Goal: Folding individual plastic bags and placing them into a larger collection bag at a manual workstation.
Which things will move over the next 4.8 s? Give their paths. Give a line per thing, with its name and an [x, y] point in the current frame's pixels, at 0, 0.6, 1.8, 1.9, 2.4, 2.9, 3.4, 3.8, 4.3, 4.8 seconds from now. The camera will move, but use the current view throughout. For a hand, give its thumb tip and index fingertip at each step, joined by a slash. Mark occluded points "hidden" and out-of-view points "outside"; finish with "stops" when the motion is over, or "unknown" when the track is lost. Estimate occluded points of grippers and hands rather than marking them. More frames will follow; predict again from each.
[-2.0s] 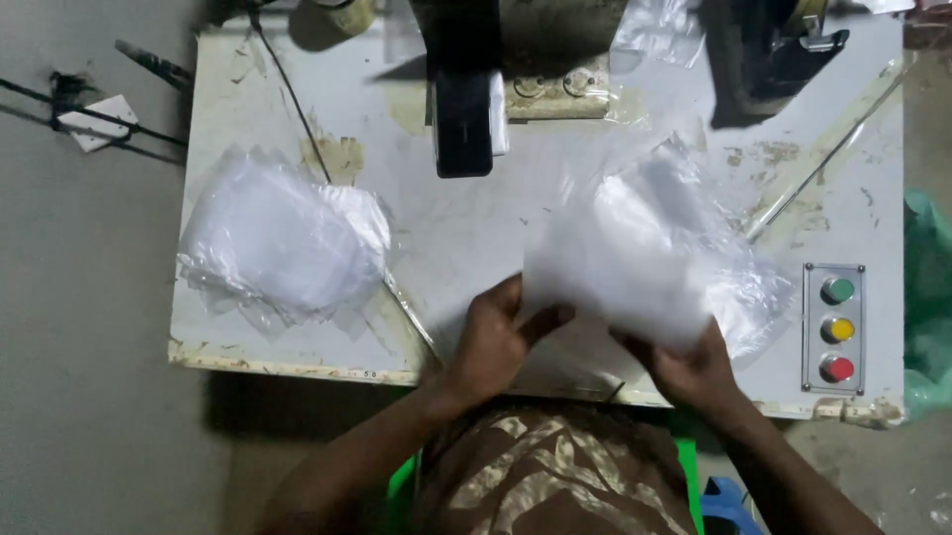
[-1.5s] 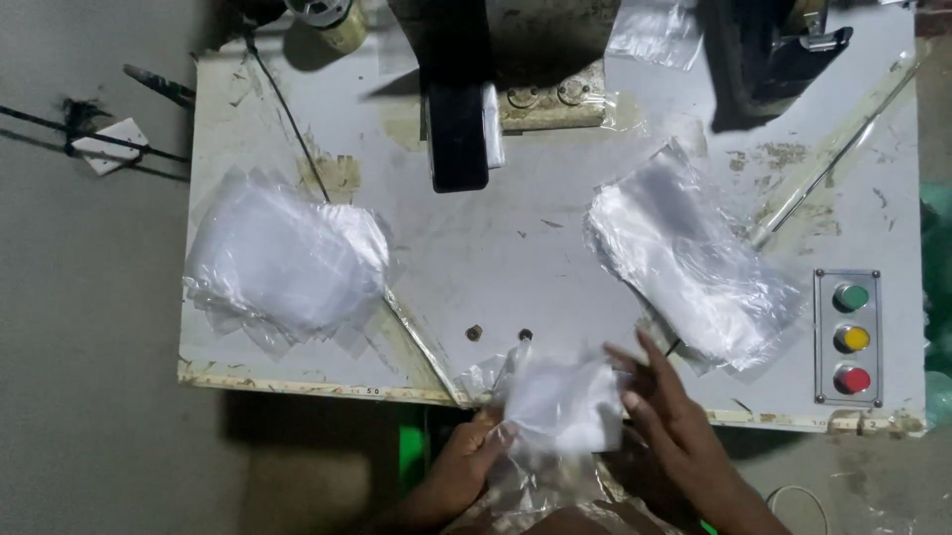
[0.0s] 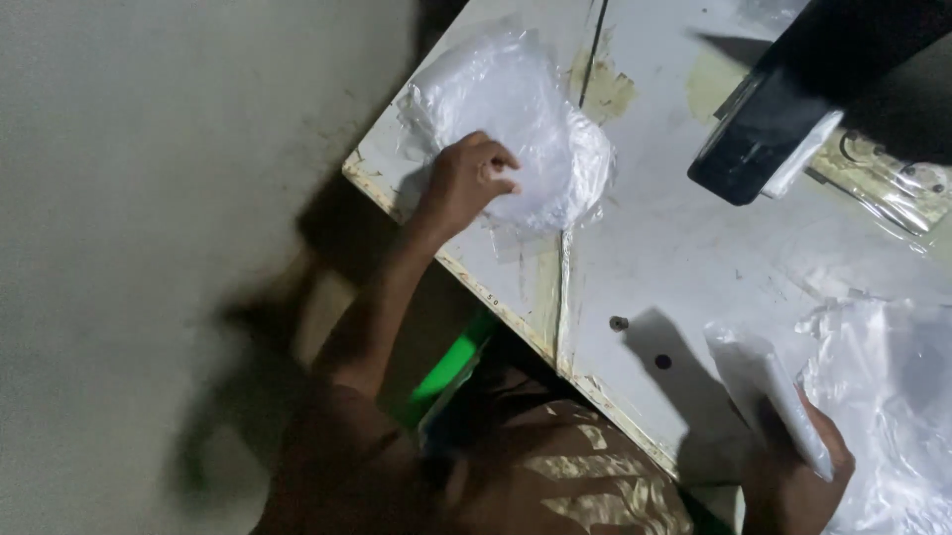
bundle of clear plastic bags: [771, 394] [660, 374] [750, 387] [733, 378] [721, 359] [712, 381] [688, 420] [689, 434] [793, 367] [794, 372]
single clear plastic bag: [498, 126] [616, 367] [750, 387] [733, 378] [725, 355] [718, 372] [691, 416] [689, 434] [793, 367] [794, 372]
left hand: [524, 196]/[517, 175] [608, 333]/[653, 342] [736, 403]/[763, 352] [721, 377]/[746, 320] [684, 367]/[721, 316] [676, 377]/[691, 306] [689, 383]/[690, 376] [688, 384]/[730, 375] [698, 347]/[782, 360] [716, 378]/[780, 390]
right hand: [757, 407]/[788, 384] [670, 382]/[672, 356] [750, 383]/[728, 389] [735, 368]/[707, 374] [659, 381]/[715, 334] [704, 396]/[741, 359] [702, 396]/[699, 392] [701, 418]/[709, 387] outside outside

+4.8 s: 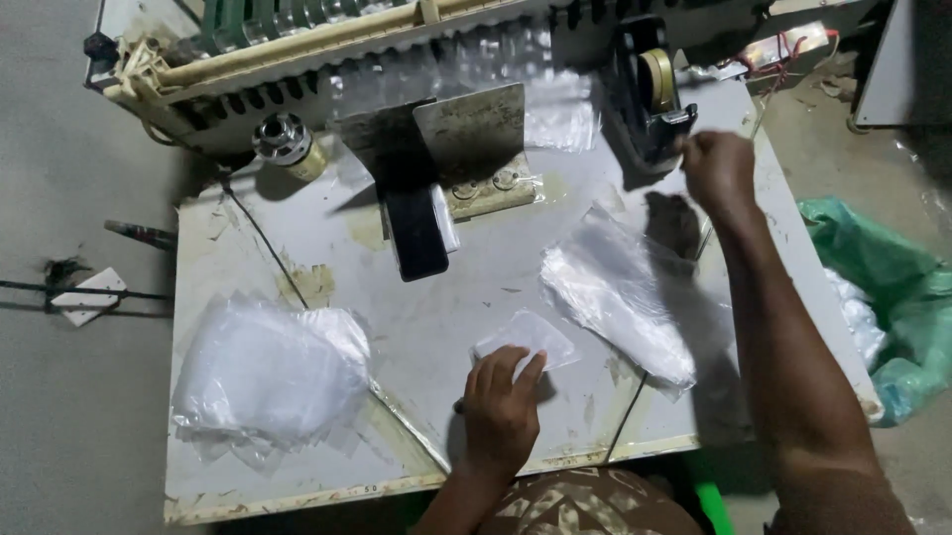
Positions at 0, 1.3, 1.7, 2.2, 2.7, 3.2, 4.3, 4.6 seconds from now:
bundle of clear plastic bags: [525, 345] [543, 392] [671, 344] stops
bundle of clear plastic bags: [625, 294] [619, 290] [640, 290] [572, 509] [534, 487] [555, 367] [604, 309] [519, 351]
single clear plastic bag: [525, 345] [543, 392] [671, 344] stops
left hand: [516, 384]/[541, 357] [589, 351]/[567, 319] [628, 332]/[591, 305] [522, 527]/[547, 474] [512, 530]/[504, 463] [480, 417]/[460, 369] [313, 412]/[275, 387] [345, 414]/[342, 424]
right hand: [688, 149]/[679, 162] [635, 292]/[653, 261] [651, 306]/[649, 296] [613, 492]/[607, 530] [571, 469]/[538, 480] [574, 396]/[561, 380] [629, 337]/[614, 323] [530, 368]/[527, 353]

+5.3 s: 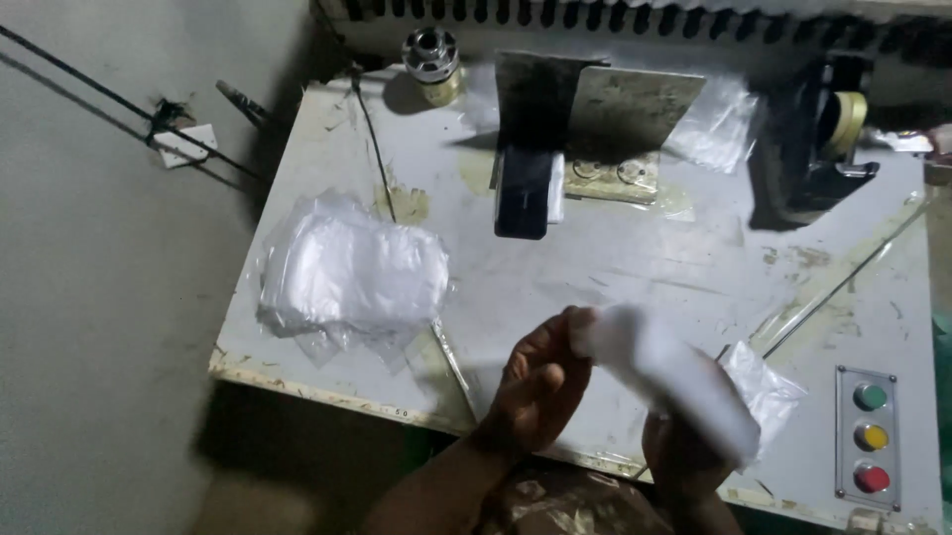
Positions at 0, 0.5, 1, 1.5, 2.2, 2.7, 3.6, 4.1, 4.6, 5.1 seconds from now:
bundle of clear plastic bags: [762, 395] [762, 395] [762, 395] [762, 395] [762, 395] [762, 395] [762, 395] [762, 395] [762, 395] [746, 416]
bundle of clear plastic bags: [669, 379] [581, 342] [607, 366] [598, 359] [603, 380] [597, 421] [606, 309] [619, 336] [660, 346] [764, 406]
single clear plastic bag: [762, 395] [762, 395] [762, 395] [762, 395] [762, 395] [762, 395] [762, 395] [762, 395] [762, 395] [746, 416]
single clear plastic bag: [602, 334] [547, 324] [607, 366] [598, 359] [604, 370] [597, 421] [606, 309] [619, 336] [660, 346] [764, 406]
left hand: [546, 361]/[581, 348] [614, 358]/[620, 357] [613, 386]/[610, 334] [590, 366]/[586, 312] [595, 373]/[592, 329] [595, 404]/[601, 375] [582, 341]/[616, 320] [601, 369]/[629, 352] [659, 382]/[689, 369] [774, 381]/[779, 348]
right hand: [647, 393]/[657, 374] [620, 394]/[610, 378] [598, 368]/[592, 375] [614, 369]/[626, 321] [625, 383]/[624, 343] [614, 410]/[614, 389] [890, 159]/[906, 158] [859, 175]/[843, 184] [685, 389]/[697, 387] [757, 424]/[765, 431]

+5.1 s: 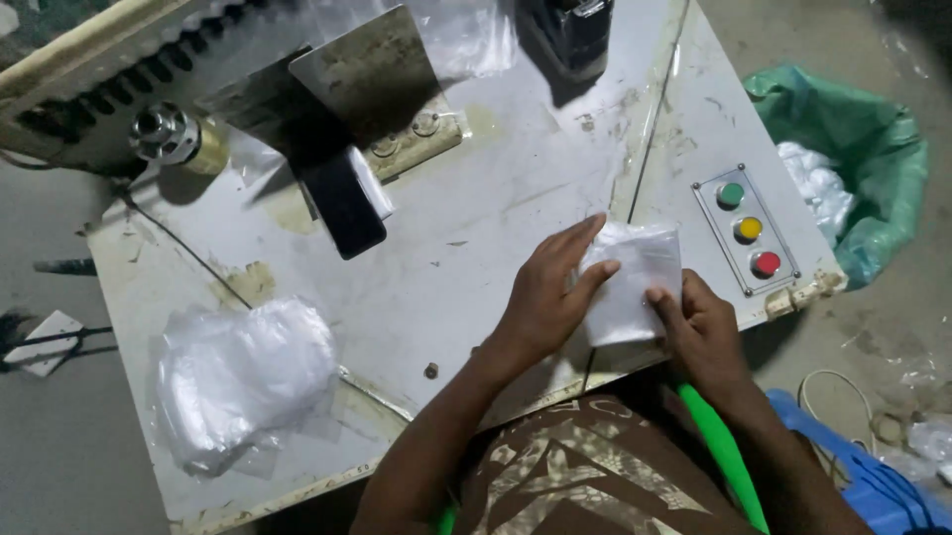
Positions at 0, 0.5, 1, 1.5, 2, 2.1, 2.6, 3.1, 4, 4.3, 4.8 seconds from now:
bundle of clear plastic bags: [634, 285] [623, 289] outside hidden hidden hidden hidden hidden hidden hidden hidden
bundle of clear plastic bags: [631, 276] [630, 285] outside hidden hidden hidden hidden hidden hidden hidden hidden
bundle of clear plastic bags: hidden hidden hidden hidden hidden hidden [444, 33] [444, 33] [444, 33] [443, 22] [509, 49]
single clear plastic bag: [634, 285] [623, 289] outside hidden hidden hidden hidden hidden hidden hidden hidden
single clear plastic bag: [631, 276] [630, 285] outside hidden hidden hidden hidden hidden hidden hidden hidden
left hand: [611, 259]/[607, 221] [634, 267]/[617, 271] [565, 224]/[567, 180] [469, 224]/[465, 198] [473, 230]/[470, 203] [472, 232]/[470, 205] [469, 245]/[467, 216] [471, 247]/[469, 219] [470, 245]/[464, 215] stops
right hand: [641, 291]/[655, 289] [630, 312]/[644, 263] outside [794, 133]/[796, 114] [573, 59]/outside [572, 59]/outside [532, 151]/[542, 130] [498, 217]/[488, 208] outside/[493, 53] outside/[461, 31] [519, 52]/[515, 49]

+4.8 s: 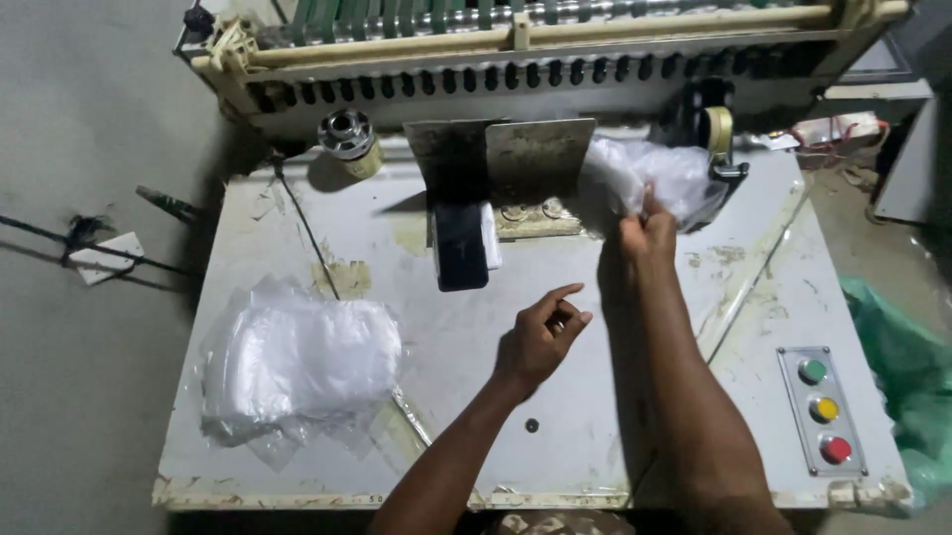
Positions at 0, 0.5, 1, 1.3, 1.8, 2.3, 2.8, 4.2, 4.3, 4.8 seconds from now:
bundle of clear plastic bags: [647, 175] [698, 350] [472, 458] [455, 472] [486, 396] [542, 315] [603, 334] [547, 512] [552, 524] [561, 404]
bundle of clear plastic bags: [643, 172] [639, 233] [610, 327] [591, 426] [647, 376] [683, 327] stops
left hand: [588, 311]/[582, 287] [665, 316]/[665, 323] [487, 432]/[465, 446] [473, 431]/[471, 433] [480, 369]/[483, 368] [515, 323]/[524, 329] [517, 303]/[499, 288] [493, 530]/[514, 504] outside/[525, 481] [531, 396]/[524, 355]
right hand: [650, 180]/[644, 177] [761, 426]/[734, 376] [576, 400]/[536, 326] [580, 419]/[584, 419] [671, 372]/[662, 355] [722, 311]/[741, 283] [599, 348]/[621, 374] [583, 518]/[545, 509] [580, 489]/[543, 494] [579, 413]/[580, 415]

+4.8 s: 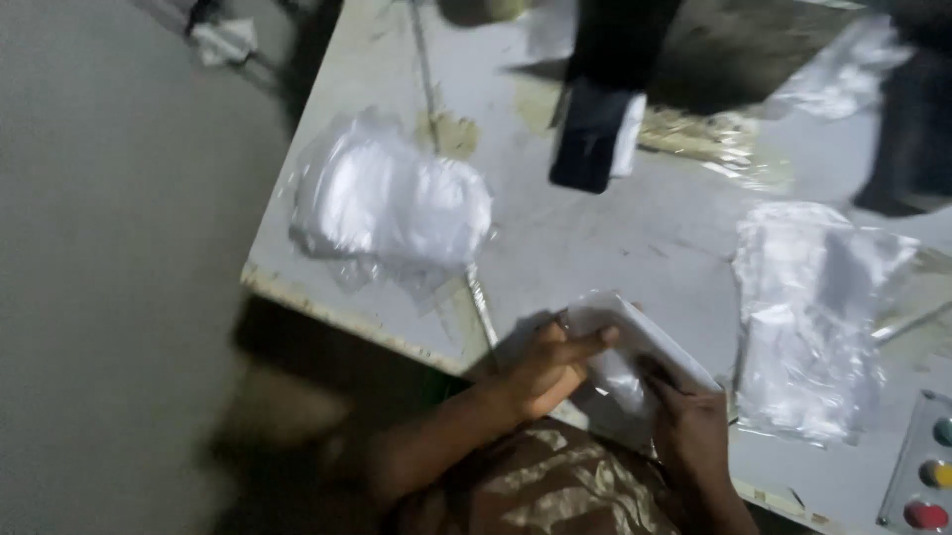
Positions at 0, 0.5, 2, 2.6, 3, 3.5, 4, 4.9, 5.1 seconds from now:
bundle of clear plastic bags: [640, 354] [665, 348] [650, 285] [629, 339] [621, 343] [625, 348] [602, 401] [674, 268] [670, 312]
single clear plastic bag: hidden [380, 198] [643, 276] [629, 339] [622, 340] [627, 340] [603, 397] [674, 268] [670, 312]
left hand: [613, 334]/[617, 288] [455, 224]/[442, 222] [644, 379]/[662, 376] [628, 357]/[623, 293] [606, 348]/[626, 298] [615, 358]/[597, 287] [599, 373]/[600, 362] [631, 304]/[677, 290] [640, 349]/[677, 339]
right hand: [649, 367]/[646, 368] [658, 361]/[664, 335] [668, 348]/[653, 347] [672, 332]/[652, 336] [585, 375]/[614, 317] [641, 366]/[657, 323] [618, 371]/[614, 370] outside outside

